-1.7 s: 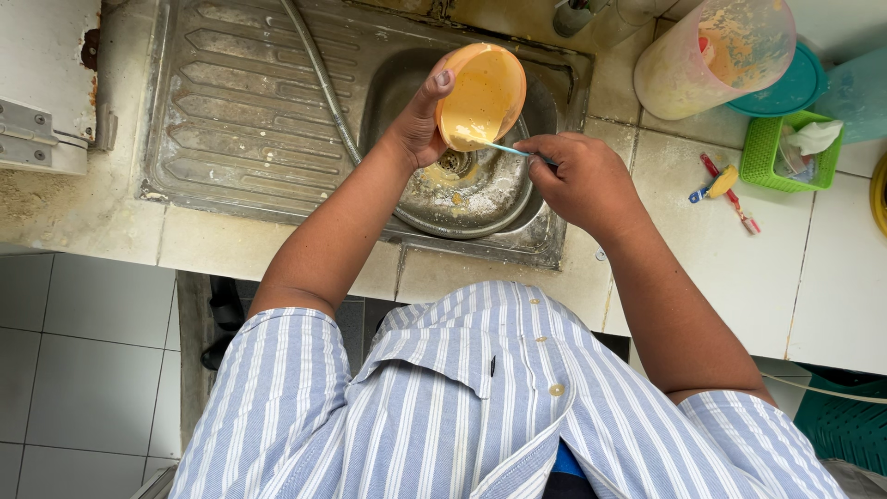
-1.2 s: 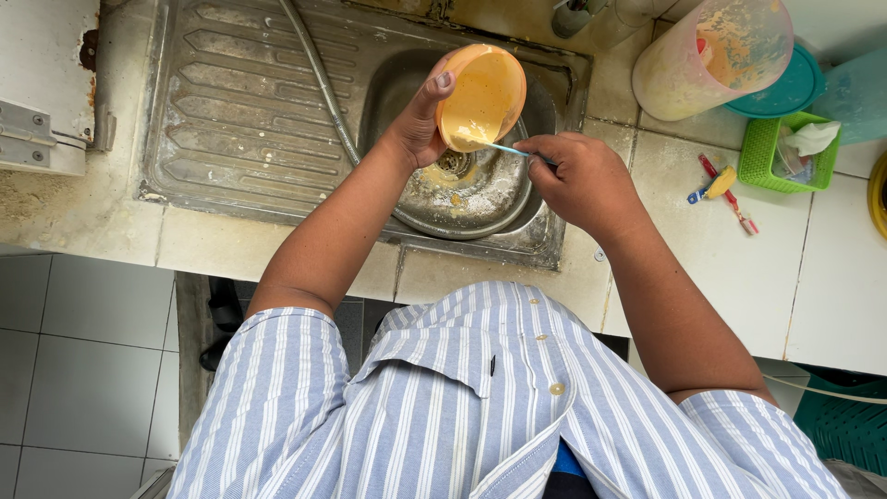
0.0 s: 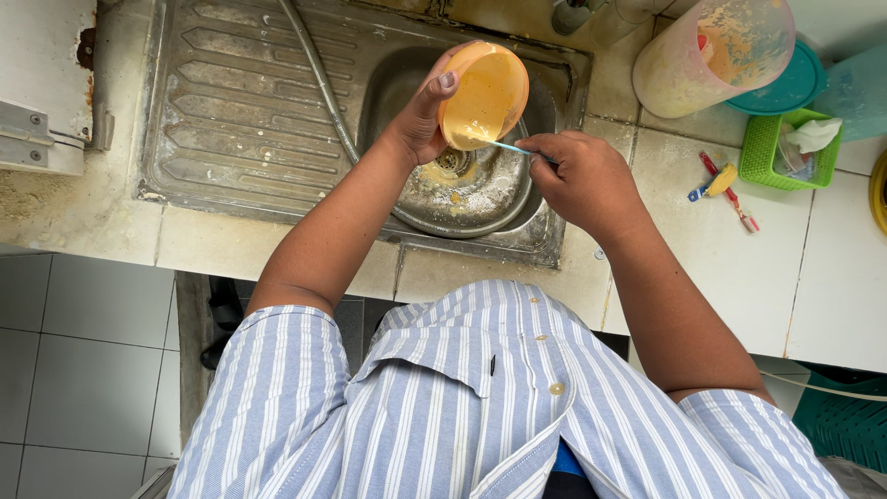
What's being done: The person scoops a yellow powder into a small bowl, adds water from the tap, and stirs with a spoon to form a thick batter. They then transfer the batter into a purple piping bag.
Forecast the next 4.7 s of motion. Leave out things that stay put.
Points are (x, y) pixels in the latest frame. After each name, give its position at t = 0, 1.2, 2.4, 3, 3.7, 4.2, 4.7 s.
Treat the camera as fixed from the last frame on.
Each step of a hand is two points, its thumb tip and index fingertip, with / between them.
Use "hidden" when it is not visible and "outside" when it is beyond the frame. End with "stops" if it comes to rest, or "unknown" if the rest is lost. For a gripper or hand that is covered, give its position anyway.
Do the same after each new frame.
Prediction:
small orange bowl: (482, 96) (471, 127) (463, 149) (475, 153) (563, 120) (618, 113) (630, 111)
light blue spatula: (507, 147) (494, 133) (495, 177) (509, 171) (594, 148) (651, 143) (669, 151)
pink measuring scoop: (703, 43) (703, 43) (703, 43) (669, 45) (707, 40) (662, 77) (645, 81)
left hand: (452, 78)/(485, 46) (433, 99)/(473, 108) (424, 136)/(462, 130) (441, 140)/(461, 132) (531, 96)/(557, 106) (586, 81)/(618, 105) (597, 77)/(631, 96)
right hand: (536, 162)/(525, 147) (517, 159)/(518, 144) (772, 46)/(757, 55) (695, 65)/(688, 68) (750, 43)/(739, 49) (713, 98)/(710, 94) (711, 113)/(707, 98)

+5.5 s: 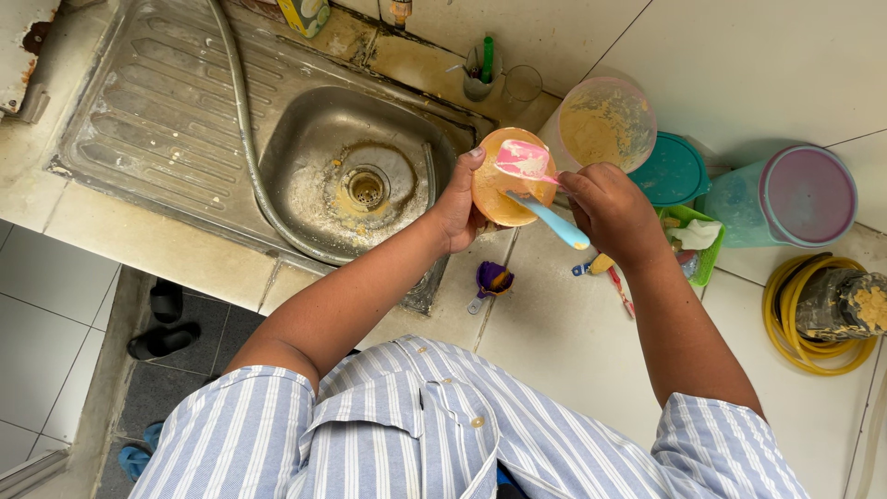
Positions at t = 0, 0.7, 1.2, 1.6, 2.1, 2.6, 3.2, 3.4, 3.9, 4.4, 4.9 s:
small orange bowl: (513, 177) (474, 183) (413, 190) (385, 200) (370, 201) (385, 197) (390, 194) (385, 200) (385, 160) (383, 171) (377, 161)
light blue spatula: (545, 218) (511, 214) (455, 214) (426, 219) (413, 218) (430, 216) (434, 215) (427, 225) (426, 183) (375, 162) (378, 187)
pink measuring scoop: (524, 161) (629, 121) (590, 133) (590, 133) hidden hidden hidden hidden hidden hidden hidden
round teal lid: (671, 169) (671, 169) (660, 165) (663, 115) (611, 111) (607, 112) (597, 119) (604, 127) (587, 114) stops
left hand: (476, 144)/(518, 164) (434, 162)/(476, 165) (369, 172)/(419, 166) (336, 185)/(390, 176) (322, 191)/(374, 179) (338, 187)/(388, 176) (342, 180)/(393, 170) (336, 178)/(385, 167) (340, 143)/(387, 143) (340, 142)/(388, 149) (337, 148)/(370, 142)
right hand: (570, 198)/(562, 181) (658, 141)/(646, 137) (694, 170)/(713, 163) (649, 142)/(673, 118) (571, 126)/(631, 73) (561, 128)/(608, 76) (562, 96)/(604, 74) (556, 97)/(623, 64) (516, 115)/(510, 114) (423, 172)/(411, 162) (391, 198)/(392, 192)

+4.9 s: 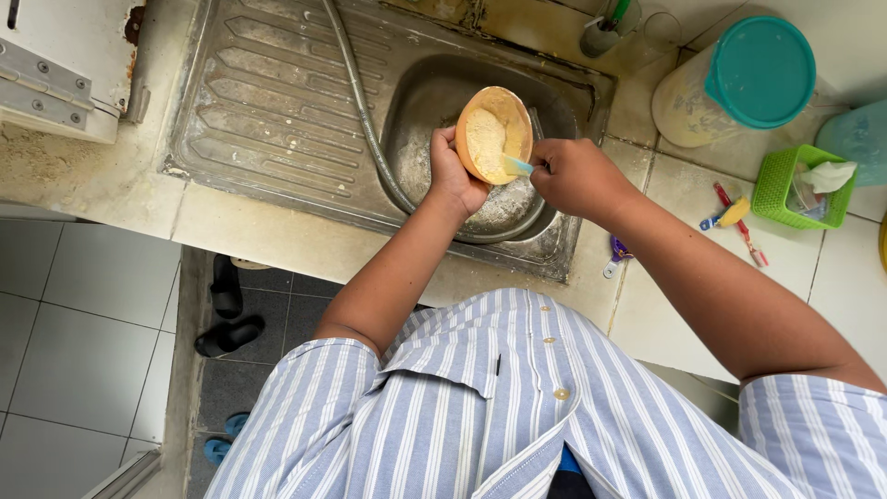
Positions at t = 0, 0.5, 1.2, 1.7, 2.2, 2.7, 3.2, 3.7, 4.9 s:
small orange bowl: (493, 134) (508, 161) (500, 138) (495, 133) (493, 121) (500, 136) (496, 113) (488, 103) (486, 110)
light blue spatula: (518, 165) (518, 156) (518, 144) (505, 108) (509, 149) (503, 139) (516, 116) (505, 144) (489, 129)
left hand: (452, 123)/(485, 114) (479, 127)/(512, 124) (457, 122)/(496, 119) (458, 107)/(497, 103) (451, 104)/(489, 99) (461, 98)/(515, 119) (450, 83)/(501, 96) (441, 97)/(478, 85) (433, 113)/(478, 100)
right hand: (536, 177)/(532, 170) (543, 118)/(522, 118) (566, 144)/(545, 137) (548, 98)/(533, 93) (519, 152)/(518, 156) (556, 129)/(518, 132) (568, 113)/(547, 104) (517, 149)/(518, 150) (516, 153)/(507, 137)

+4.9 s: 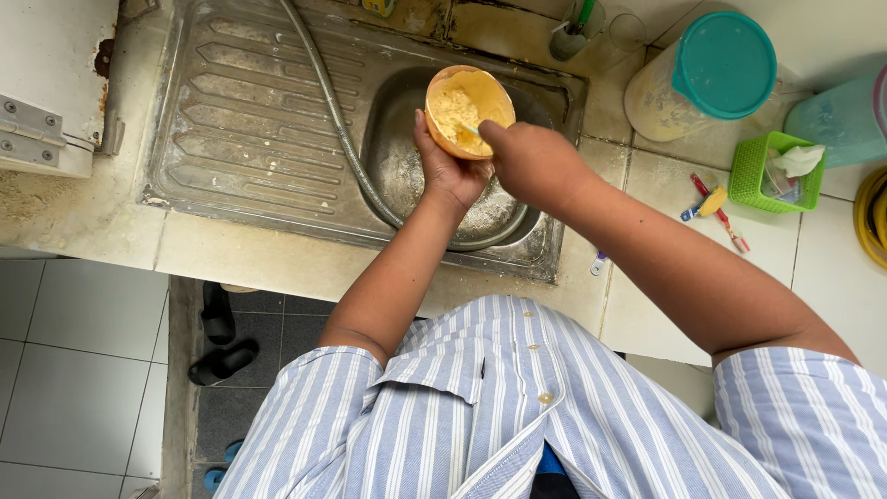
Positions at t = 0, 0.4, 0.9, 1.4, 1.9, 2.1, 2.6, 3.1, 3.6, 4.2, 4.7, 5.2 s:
small orange bowl: (468, 111) (475, 113) (481, 122) (470, 125) (489, 131) (484, 136) (484, 132) (490, 126) (493, 140) (491, 145) (487, 133) (496, 141)
light blue spatula: (473, 130) (484, 148) (506, 140) (484, 163) (496, 155) (503, 156) (486, 172) (492, 158) (507, 162) (506, 170) (494, 178) (518, 120)
left hand: (416, 116)/(460, 100) (413, 111)/(464, 98) (433, 123)/(467, 100) (433, 132)/(465, 116) (438, 130)/(475, 115) (438, 126)/(473, 114) (445, 128)/(478, 118) (449, 125)/(475, 111) (454, 136)/(478, 118) (453, 129)/(486, 121) (448, 127)/(480, 116) (464, 118)/(494, 116)
right hand: (501, 153)/(491, 137) (509, 164)/(497, 153) (518, 157)/(511, 146) (504, 171)/(497, 161) (512, 168)/(506, 154) (515, 170)/(509, 162) (509, 181)/(501, 170) (515, 176)/(507, 159) (522, 175)/(516, 165) (519, 185)/(513, 181) (508, 187)/(502, 173) (566, 134)/(543, 122)

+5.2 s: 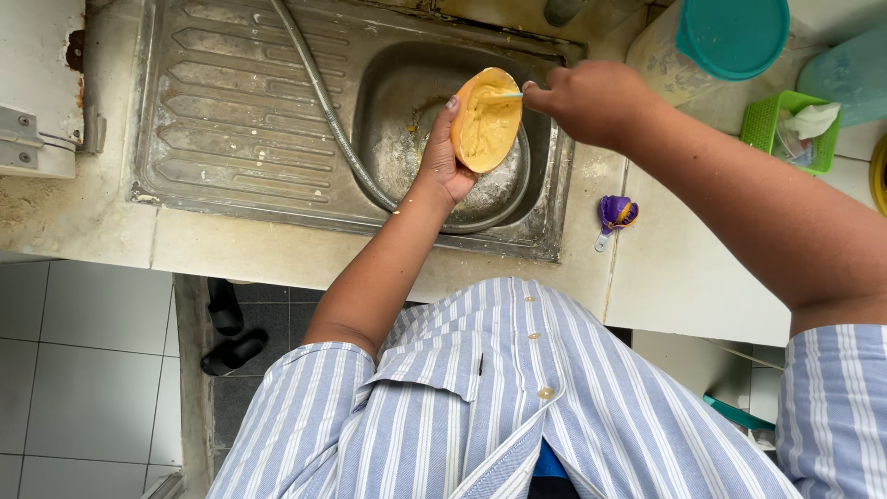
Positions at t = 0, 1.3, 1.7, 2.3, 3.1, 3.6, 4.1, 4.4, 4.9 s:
small orange bowl: (486, 119) (471, 90) (490, 101) (468, 96) (453, 92) (444, 94) (459, 130) (470, 131) (468, 106)
light blue spatula: (509, 96) (481, 131) (510, 71) (504, 119) (484, 111) (561, 115) (574, 120) (501, 94) (481, 147)
left hand: (452, 97)/(483, 93) (441, 91)/(446, 73) (442, 65)/(493, 76) (429, 89)/(447, 70) (391, 80)/(448, 70) (381, 82)/(437, 68) (413, 112)/(456, 102) (434, 118)/(455, 101) (434, 109)/(444, 89)
right hand: (559, 108)/(535, 96) (497, 140)/(490, 135) (565, 91)/(536, 71) (527, 133)/(520, 120) (528, 144)/(510, 116) (606, 138)/(588, 116) (613, 115)/(594, 113) (573, 109)/(538, 89) (495, 158)/(487, 155)

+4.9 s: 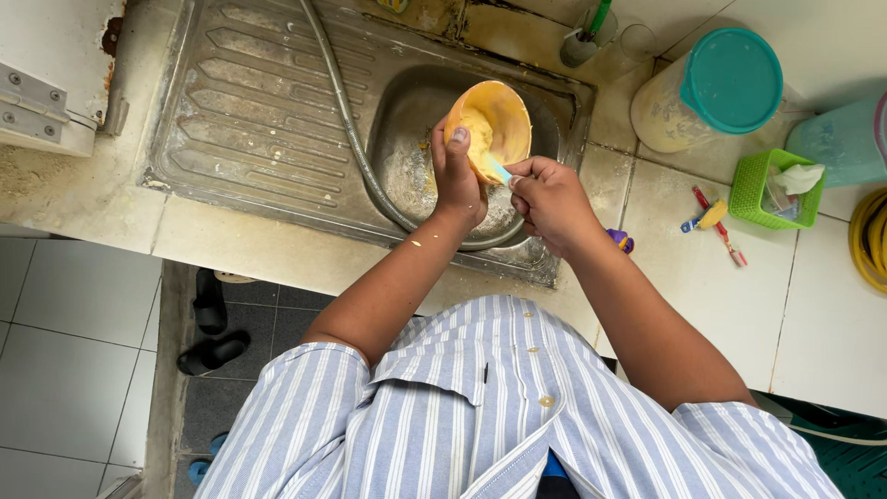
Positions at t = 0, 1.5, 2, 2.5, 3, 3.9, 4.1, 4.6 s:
small orange bowl: (489, 130) (476, 125) (457, 116) (476, 138) (473, 135) (468, 145) (478, 131) (486, 165)
light blue spatula: (498, 169) (489, 125) (470, 163) (488, 161) (499, 166) (488, 186) (491, 181) (505, 196)
left hand: (458, 130)/(467, 113) (427, 109)/(468, 102) (417, 122)/(453, 99) (431, 134)/(462, 116) (434, 131)/(467, 117) (438, 137)/(468, 121) (429, 134)/(465, 122) (439, 145)/(476, 144)
right hand: (511, 180)/(503, 178) (509, 144)/(500, 127) (483, 171)/(474, 160) (501, 169)/(494, 158) (508, 185)/(502, 174) (501, 198)/(493, 185) (498, 183)/(492, 170) (525, 207)/(519, 194)

